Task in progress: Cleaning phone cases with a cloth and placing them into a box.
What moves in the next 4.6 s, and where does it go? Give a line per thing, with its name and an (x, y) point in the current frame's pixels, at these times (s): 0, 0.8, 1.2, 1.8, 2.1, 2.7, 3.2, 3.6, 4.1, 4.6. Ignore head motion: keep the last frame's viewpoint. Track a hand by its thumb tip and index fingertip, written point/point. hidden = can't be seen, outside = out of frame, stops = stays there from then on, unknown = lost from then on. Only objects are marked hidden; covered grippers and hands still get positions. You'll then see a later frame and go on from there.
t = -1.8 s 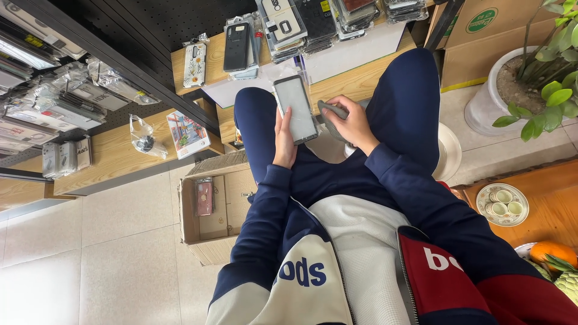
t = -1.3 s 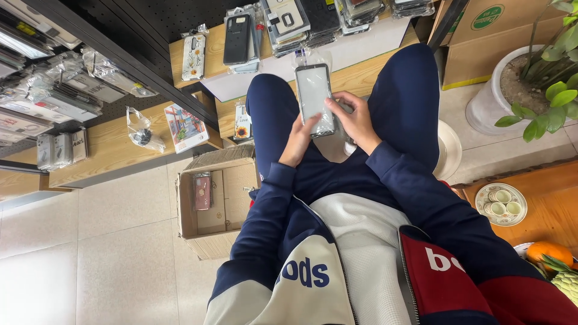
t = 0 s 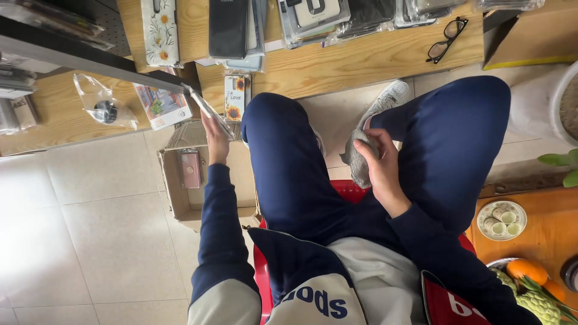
white phone case with blue print in plastic wrap: (211, 114) (236, 100) (231, 101) stops
white daisy phone case in plastic wrap: (161, 30) (161, 30) (161, 30) (172, 51) (176, 57) (308, 140) (348, 153) (326, 137) (336, 142) (344, 164)
gray cleaning cloth: (359, 158) (353, 154) (354, 158) (357, 161) (356, 164) (375, 179) (382, 199) (354, 196) (370, 189) (375, 187)
left hand: (222, 127)/(208, 111) (235, 101)/(224, 97) (159, 76)/(191, 73) (167, 81)/(174, 78) (174, 99)/(177, 90) (328, 179)/(310, 146) (350, 192)/(352, 169) (335, 178)/(330, 146) (341, 182)/(339, 149) (362, 216)/(348, 164)
right hand: (354, 141)/(363, 135) (349, 139)/(357, 135) (350, 143)/(357, 136) (350, 147)/(357, 138) (348, 150)/(356, 140) (368, 169)/(373, 160) (369, 191)/(373, 186) (343, 196)/(342, 192) (356, 187)/(358, 182) (360, 182)/(364, 179)

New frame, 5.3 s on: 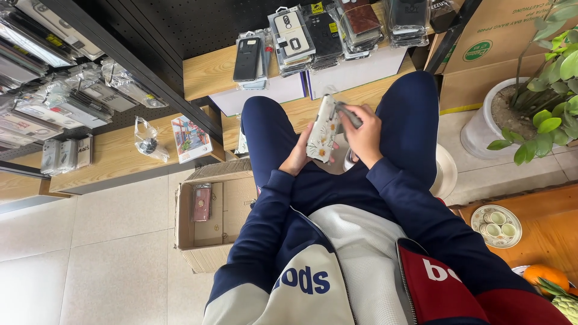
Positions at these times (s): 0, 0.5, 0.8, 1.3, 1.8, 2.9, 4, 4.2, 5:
white daisy phone case in plastic wrap: (323, 129) (319, 126) (305, 118) (318, 125) (322, 128) (327, 137) (327, 130) (318, 123) (329, 130)
gray cleaning cloth: (350, 116) (341, 123) (327, 136) (333, 129) (338, 126) (343, 119) (340, 124) (327, 136) (348, 119)
left hand: (313, 115)/(335, 122) (315, 110)/(331, 120) (297, 114)/(301, 115) (317, 113)/(323, 119) (320, 110)/(326, 117) (325, 118)/(328, 124) (319, 112)/(331, 119) (306, 109)/(319, 110) (334, 115)/(334, 124)
right hand: (340, 113)/(342, 108) (332, 121)/(332, 115) (317, 141)/(315, 135) (321, 130)/(321, 124) (324, 124)/(326, 117) (333, 117)/(335, 112) (329, 122)/(330, 117) (316, 138)/(316, 132) (339, 116)/(340, 110)

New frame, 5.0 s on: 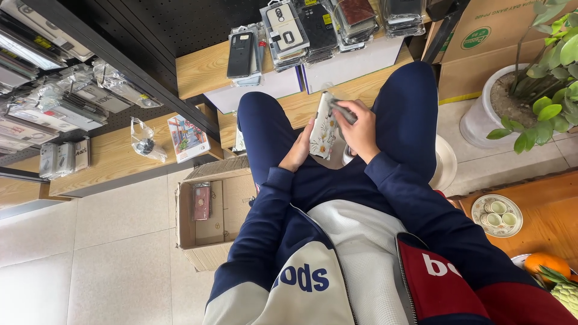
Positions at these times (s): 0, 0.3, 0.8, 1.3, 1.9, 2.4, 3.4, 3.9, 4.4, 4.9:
white daisy phone case in plastic wrap: (324, 125) (315, 121) (311, 117) (307, 115) (302, 114) (299, 113) (318, 125) (319, 125) (310, 117) (294, 113)
gray cleaning cloth: (344, 113) (334, 120) (330, 123) (328, 124) (328, 125) (326, 128) (332, 122) (335, 119) (321, 134) (318, 136)
left hand: (329, 110)/(329, 119) (317, 105)/(320, 112) (319, 113)/(313, 110) (308, 114)/(307, 111) (297, 116)/(295, 109) (295, 111)/(292, 104) (301, 112)/(319, 114) (303, 114)/(322, 116) (288, 105)/(309, 110) (287, 112)/(296, 109)
right hand: (335, 110)/(336, 104) (323, 120)/(322, 113) (319, 123)/(318, 116) (316, 126)/(316, 118) (315, 127)/(315, 119) (313, 131)/(313, 123) (323, 121)/(320, 114) (324, 118)/(323, 111) (311, 134)/(310, 131) (309, 139)/(306, 135)

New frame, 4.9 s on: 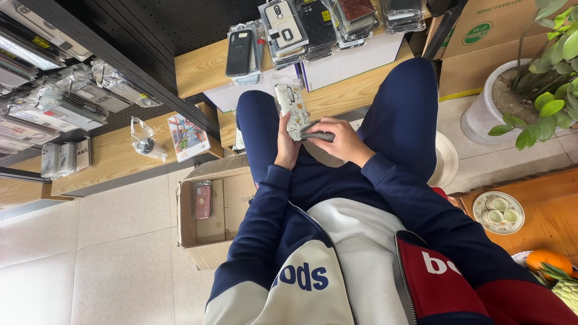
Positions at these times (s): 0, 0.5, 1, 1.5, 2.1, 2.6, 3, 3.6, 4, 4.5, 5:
white daisy phone case in plastic wrap: (294, 112) (300, 111) (308, 113) (315, 118) (320, 122) (323, 124) (313, 116) (314, 117) (323, 127) stops
gray cleaning cloth: (318, 135) (327, 124) (333, 117) (338, 114) (343, 111) (348, 106) (337, 114) (341, 111) (346, 108) (340, 114) (341, 112)
left hand: (287, 111)/(296, 107) (292, 110)/(302, 110) (298, 111)/(310, 111) (309, 114)/(319, 115) (317, 119)/(318, 114) (323, 122)/(322, 111) (308, 113)/(316, 109) (305, 111)/(320, 110) (328, 126)/(327, 114) (336, 131)/(331, 116) (332, 136)/(329, 116)
right hand: (309, 138)/(306, 134) (316, 126)/(315, 120) (321, 118)/(323, 112) (326, 113)/(328, 106) (333, 108)/(336, 103) (340, 102)/(342, 97) (323, 113)/(325, 108) (331, 108)/(333, 103) (336, 102)/(338, 98) (327, 110)/(330, 105) (329, 109)/(332, 103)

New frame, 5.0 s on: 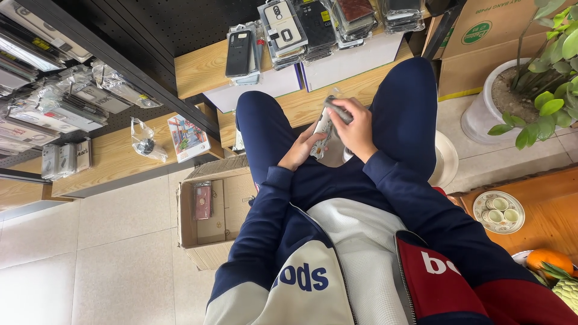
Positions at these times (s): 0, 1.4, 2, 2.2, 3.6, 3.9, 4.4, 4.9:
white daisy phone case in plastic wrap: (322, 129) (314, 118) (305, 113) (308, 114) (308, 114) (300, 112) (302, 112) (316, 120)
gray cleaning cloth: (340, 111) (333, 118) (322, 130) (329, 121) (332, 118) (328, 122) (330, 119) (343, 108)
left hand: (331, 136)/(328, 116) (304, 104)/(317, 104) (297, 107)/(302, 105) (307, 110)/(303, 103) (302, 115)/(300, 104) (293, 113)/(291, 104) (293, 112)/(294, 104) (313, 117)/(316, 109)
right hand: (328, 108)/(331, 103) (322, 118)/(322, 112) (312, 132)/(309, 125) (320, 124)/(319, 117) (321, 118)/(320, 113) (316, 122)/(316, 117) (318, 119)/(319, 113) (335, 105)/(337, 99)

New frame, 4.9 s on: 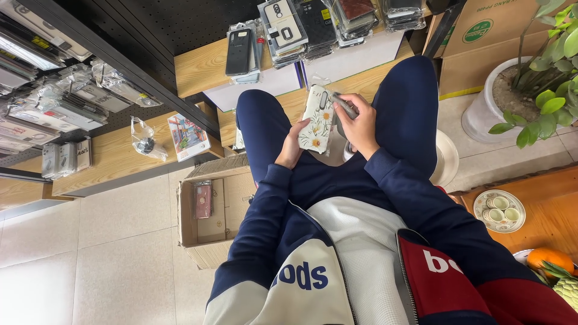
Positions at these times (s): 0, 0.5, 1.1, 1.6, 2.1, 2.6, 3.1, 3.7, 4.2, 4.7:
white daisy phone case in plastic wrap: (317, 119) (295, 110) (296, 110) (309, 114) (315, 118) (318, 121) (320, 124) (317, 124) (316, 123) (307, 110)
gray cleaning cloth: (344, 107) (325, 125) (323, 129) (329, 121) (336, 115) (337, 115) (340, 112) (327, 123) (325, 124) (314, 141)
left hand: (313, 116)/(317, 108) (292, 106)/(284, 100) (291, 106)/(284, 100) (306, 112)/(301, 103) (315, 112)/(319, 109) (299, 109)/(316, 110) (304, 110)/(319, 115) (303, 107)/(317, 110) (296, 107)/(315, 111) (282, 107)/(303, 106)
right hand: (336, 104)/(338, 98) (315, 128)/(313, 121) (312, 130)/(310, 124) (316, 123)/(316, 116) (323, 114)/(324, 108) (323, 114)/(324, 108) (330, 109)/(331, 104) (317, 123)/(314, 117) (316, 125)/(314, 119) (307, 142)/(302, 139)

